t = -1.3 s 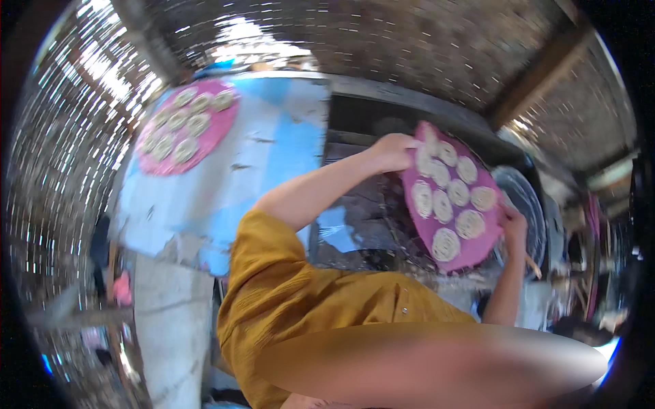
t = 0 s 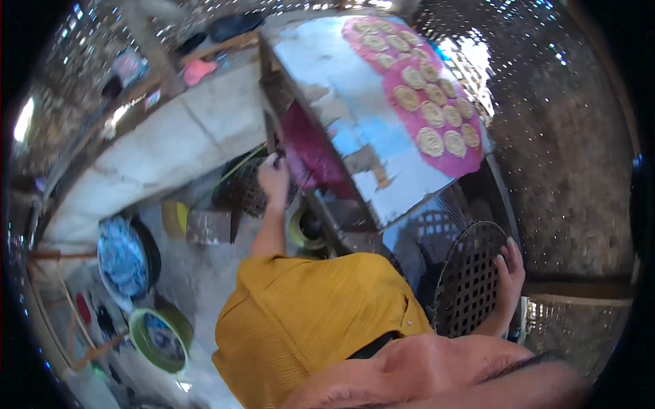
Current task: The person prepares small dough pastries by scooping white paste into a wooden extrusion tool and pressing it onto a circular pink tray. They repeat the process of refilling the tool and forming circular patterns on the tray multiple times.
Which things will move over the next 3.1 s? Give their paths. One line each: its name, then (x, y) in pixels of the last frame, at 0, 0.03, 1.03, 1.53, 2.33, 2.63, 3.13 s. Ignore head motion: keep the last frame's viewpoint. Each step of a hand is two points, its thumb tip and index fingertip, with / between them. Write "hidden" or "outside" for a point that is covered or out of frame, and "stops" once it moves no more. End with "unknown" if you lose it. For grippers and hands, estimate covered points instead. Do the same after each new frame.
round woven bamboo tray: (472, 279) (474, 282) (473, 290) (479, 301) (479, 301) (473, 289) (466, 275)
empty pink plastic sheet: (312, 155) (315, 156) (309, 171) (444, 218) (483, 274) (474, 271) (474, 270)
left hand: (280, 154)/(273, 151) (290, 159)/(284, 156) (299, 158)/(302, 147) (512, 255)/(515, 234) (458, 266)/(470, 240) (447, 263)/(454, 227) (436, 259)/(425, 219)
right hand: (500, 256)/(509, 237) (503, 266)/(512, 248) (444, 325)/(459, 299) (462, 295)/(481, 282) (461, 324)/(464, 320) (438, 354)/(446, 350) (404, 337)/(425, 330)

